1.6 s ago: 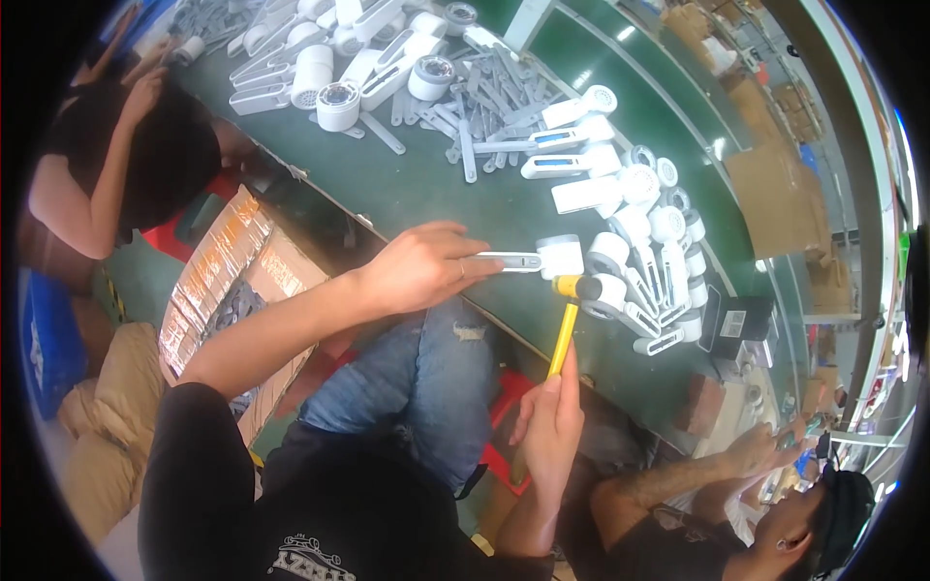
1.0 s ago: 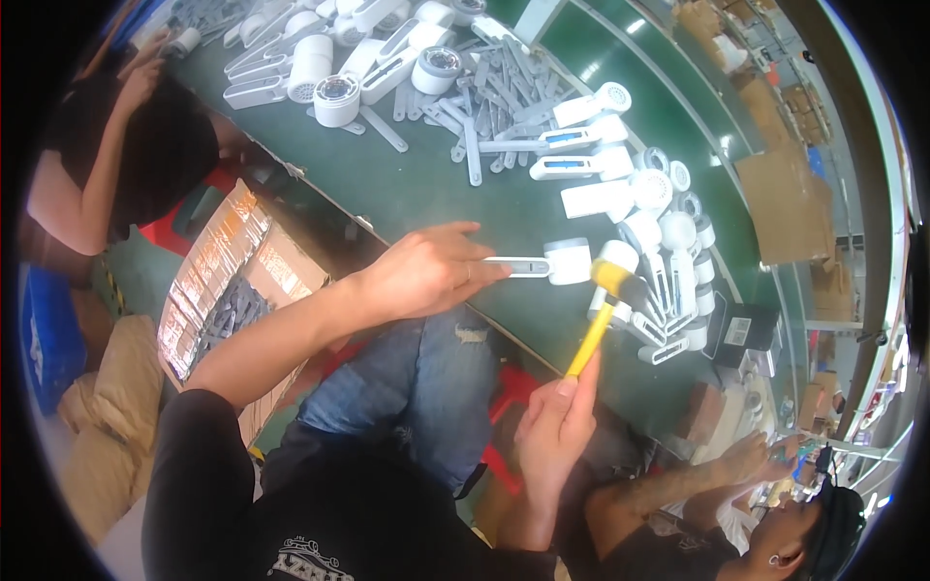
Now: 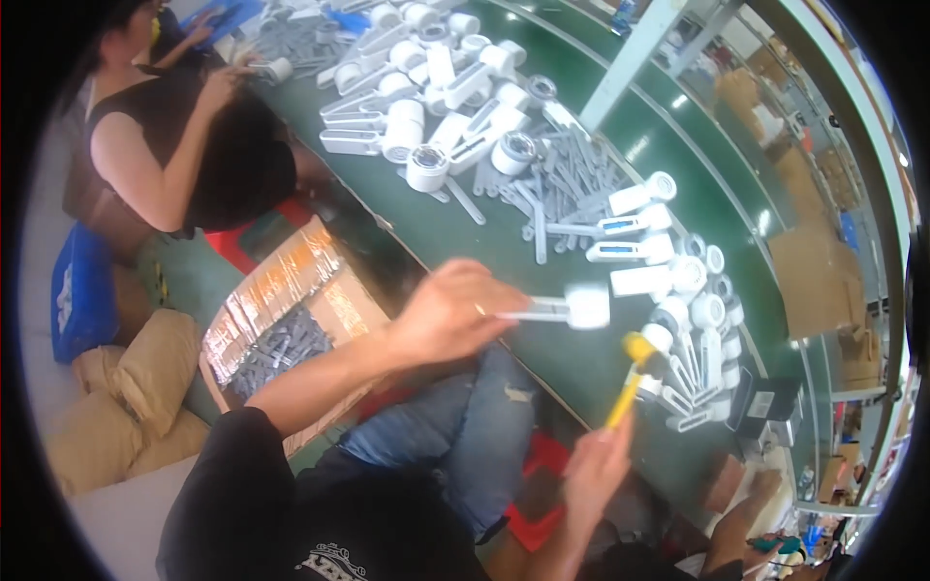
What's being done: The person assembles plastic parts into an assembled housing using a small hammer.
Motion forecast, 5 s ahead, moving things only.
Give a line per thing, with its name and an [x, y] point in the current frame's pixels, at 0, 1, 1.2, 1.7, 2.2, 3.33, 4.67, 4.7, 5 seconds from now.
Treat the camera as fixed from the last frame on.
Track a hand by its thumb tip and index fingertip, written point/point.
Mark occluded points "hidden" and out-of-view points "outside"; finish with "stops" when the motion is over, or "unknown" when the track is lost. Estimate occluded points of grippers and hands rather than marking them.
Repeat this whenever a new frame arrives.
small yellow mallet: [629, 385] [671, 410] [667, 401] [655, 392] [619, 357] [623, 375] [647, 369] [654, 377] [635, 341]
white plastic fan housing: [634, 251] [634, 251] [630, 243] [583, 319] [580, 352] [580, 352] [561, 320] stops
gray plastic cover strip: hidden hidden hidden hidden hidden [503, 215] [576, 352] [585, 353] [576, 344]
left hand: [502, 317]/[515, 297] [613, 246]/[624, 230] [617, 254]/[628, 243] [604, 340]/[588, 332] [523, 246]/[520, 234] [481, 212]/[481, 207] [549, 350]/[576, 317] [553, 347]/[582, 316] [554, 336]/[579, 298]
right hand: [600, 427]/[620, 396] [634, 410]/[654, 391] [630, 405]/[646, 386] [605, 399]/[625, 379] [591, 383]/[599, 366] [592, 393]/[600, 377] [598, 383]/[596, 369] [609, 386]/[607, 373] [596, 363]/[593, 349]

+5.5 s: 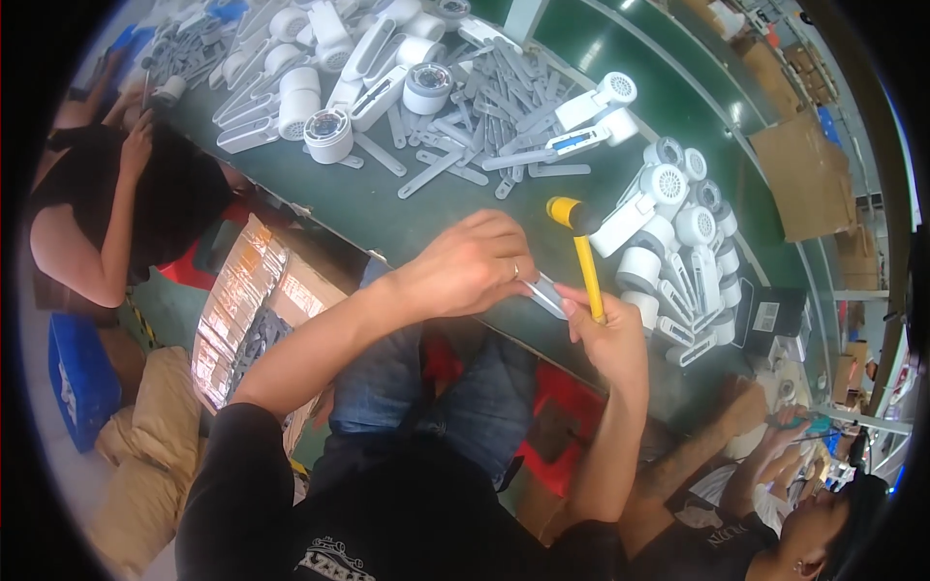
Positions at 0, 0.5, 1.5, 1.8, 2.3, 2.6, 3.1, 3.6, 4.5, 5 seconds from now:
small yellow mallet: [586, 261] [605, 265] [610, 363] [585, 354] [601, 353] [621, 329] [598, 318] [535, 304] [617, 286] [608, 294]
white plastic fan housing: [532, 282] [531, 280] [540, 286] [537, 285] [555, 263] [550, 264] [554, 266] [552, 262] [265, 137] hidden
white plastic fan housing: [658, 321] [658, 321] [658, 321] [658, 321] [658, 321] [658, 321] [658, 321] [658, 321] [658, 321] [603, 303]
gray plastic cover strip: [546, 293] [548, 295] [560, 300] [553, 299] [536, 268] [524, 267] [528, 268] [504, 266] [250, 171] hidden
left hand: [520, 293]/[527, 277] [521, 293]/[545, 288] [524, 292]/[548, 293] [525, 293]/[545, 292] [504, 292]/[538, 274] [492, 286]/[511, 269] [492, 282]/[514, 269] [490, 282]/[491, 205] [245, 205]/[225, 180] [188, 119]/[184, 116]
right hand: [564, 302]/[557, 288] [561, 298]/[552, 293] [581, 406]/[596, 367] [572, 402]/[591, 361] [583, 401]/[600, 358] [577, 384]/[603, 339] [552, 369]/[579, 325] [537, 377]/[560, 326] [603, 326]/[615, 293] [585, 331]/[612, 300]

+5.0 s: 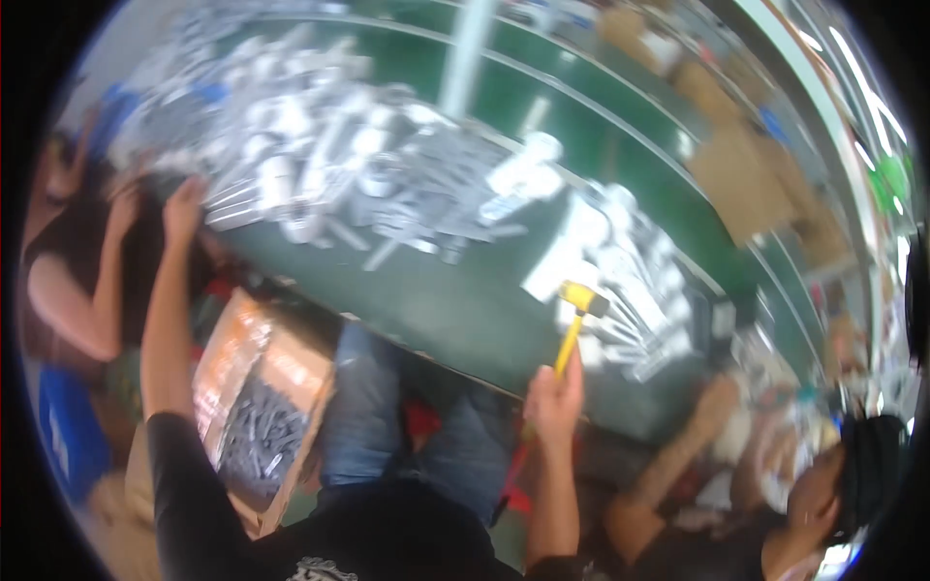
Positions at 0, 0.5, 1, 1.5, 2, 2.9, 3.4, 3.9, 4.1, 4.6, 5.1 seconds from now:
small yellow mallet: [571, 337] [677, 403] [620, 368] [607, 359] [593, 354] [538, 304] [547, 306] [550, 383] [550, 384] [540, 386] [572, 374]
white plastic fan housing: [561, 347] [508, 335] [459, 322] [451, 319] [470, 325] [480, 333] [483, 334] [487, 332] [486, 333] [490, 334] [515, 309]
gray plastic cover strip: hidden hidden hidden [414, 210] [516, 365] [493, 338] [496, 342] [501, 342] [500, 343] [499, 342] [481, 330]
left hand: [200, 184]/[195, 180] [606, 381]/[615, 350] [442, 312]/[450, 289] [396, 212]/[400, 207] [468, 353]/[488, 324] [467, 341]/[467, 328] [466, 342]/[491, 336] [471, 340]/[491, 335] [473, 341]/[492, 336] stops
right hand: [553, 372]/[576, 343] [642, 397]/[653, 380] [583, 379]/[582, 357] [572, 372]/[569, 352] [539, 380]/[532, 371] [513, 343]/[514, 331] [509, 338]/[503, 334] [536, 425]/[550, 389] [532, 426]/[548, 390] [536, 432]/[550, 395] [555, 425]/[565, 390]

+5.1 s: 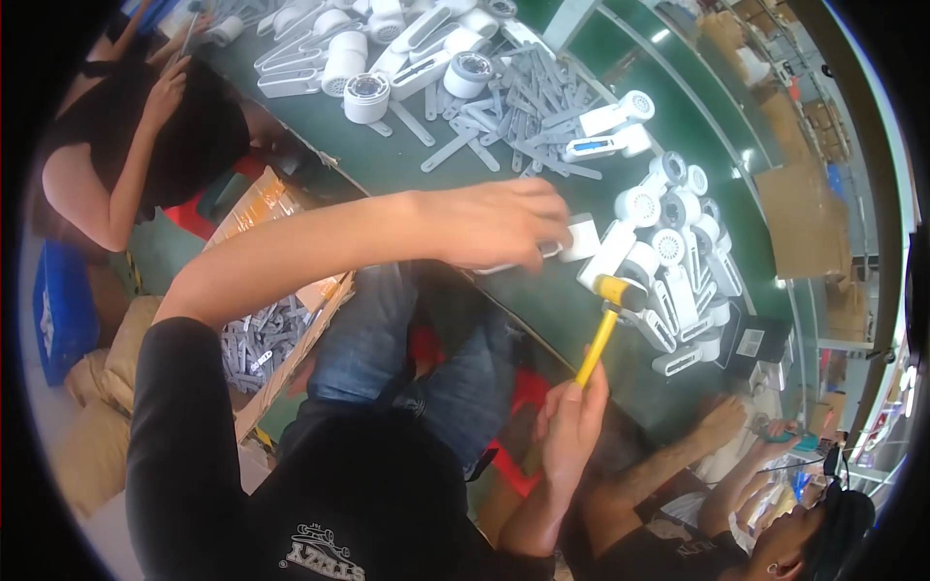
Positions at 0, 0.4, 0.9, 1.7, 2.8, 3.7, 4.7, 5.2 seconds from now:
small yellow mallet: [603, 331] [608, 308] [573, 293] [537, 292] [606, 279] [578, 275] [594, 293] [646, 325]
white plastic fan housing: [552, 247] [551, 245] [554, 252] [548, 254] [236, 51] hidden hidden hidden
white plastic fan housing: hidden hidden hidden hidden [545, 188] [561, 240] [513, 262] [522, 260]
gray plastic cover strip: [520, 259] [526, 247] [527, 250] [505, 252] [228, 59] hidden hidden hidden
gray plastic cover strip: hidden hidden hidden hidden hidden hidden [433, 77] [570, 305]
left hand: [516, 267]/[537, 264] [492, 268]/[513, 246] [491, 270]/[514, 250] [487, 266]/[496, 210] [238, 60]/[228, 57] [539, 296]/[545, 263] [412, 85]/[415, 81] [516, 272]/[539, 232]
right hand: [574, 383]/[589, 347] [563, 363]/[594, 323] [552, 346]/[579, 305] [517, 352]/[545, 311] [570, 301]/[587, 274] [536, 304]/[570, 282] [553, 314]/[572, 288] [586, 331]/[581, 320]

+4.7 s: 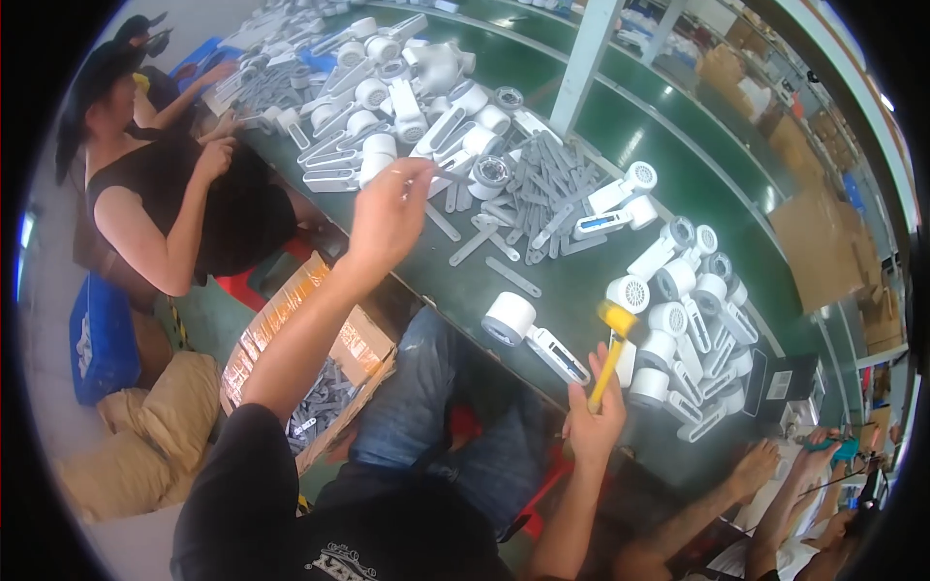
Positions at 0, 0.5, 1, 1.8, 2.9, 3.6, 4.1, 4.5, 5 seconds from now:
small yellow mallet: [610, 359] [659, 382] [604, 334] [613, 333] [612, 417] [601, 398] [599, 388] [531, 371] [614, 338]
white plastic fan housing: [533, 337] [542, 335] [546, 343] [543, 349] [552, 348] [550, 334] [554, 330] [557, 332] [434, 139]
gray plastic cover strip: [448, 176] [587, 372] [557, 355] [557, 358] [570, 358] [529, 343] [527, 335] [506, 338] [395, 161]
left hand: [430, 185]/[433, 180] [532, 346]/[548, 308] [537, 347]/[549, 323] [535, 353]/[552, 337] [538, 356]/[559, 345] [505, 373]/[528, 350] [500, 357]/[513, 340] [501, 350]/[497, 294] [396, 179]/[392, 150]
right hand: [573, 382]/[590, 356] [603, 394]/[598, 385] [577, 371]/[575, 359] [575, 360]/[568, 354] [578, 456]/[596, 420] [584, 449]/[599, 414] [561, 440]/[586, 405] [529, 427]/[544, 385] [598, 375]/[609, 345]

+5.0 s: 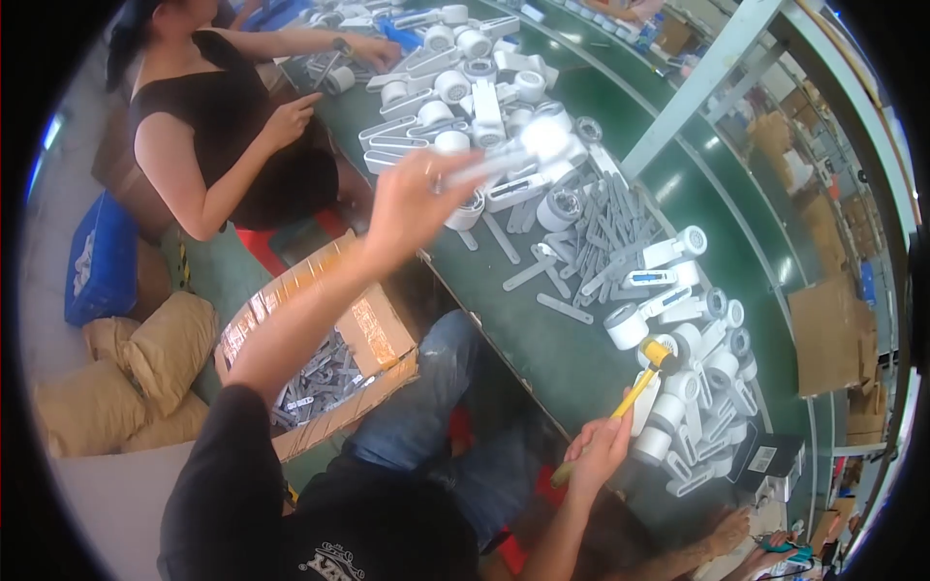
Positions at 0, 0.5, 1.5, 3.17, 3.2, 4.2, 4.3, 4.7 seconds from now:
small yellow mallet: [636, 388] [645, 416] [627, 387] [634, 401] [633, 402] [622, 411] stops
white plastic fan housing: [644, 314] [644, 314] [576, 375] [566, 371] stops
left hand: [476, 187]/[479, 156] [610, 227]/[616, 205] [557, 399]/[584, 381] [585, 181]/[590, 171] [586, 181]/[591, 171] [567, 247]/[581, 242] [559, 222]/[577, 220] [589, 202]/[598, 196]
right hand: [615, 419]/[629, 393] [617, 431]/[632, 405] [584, 419]/[592, 405] [596, 417]/[610, 396] [595, 417]/[608, 397] [588, 423]/[596, 405] stops

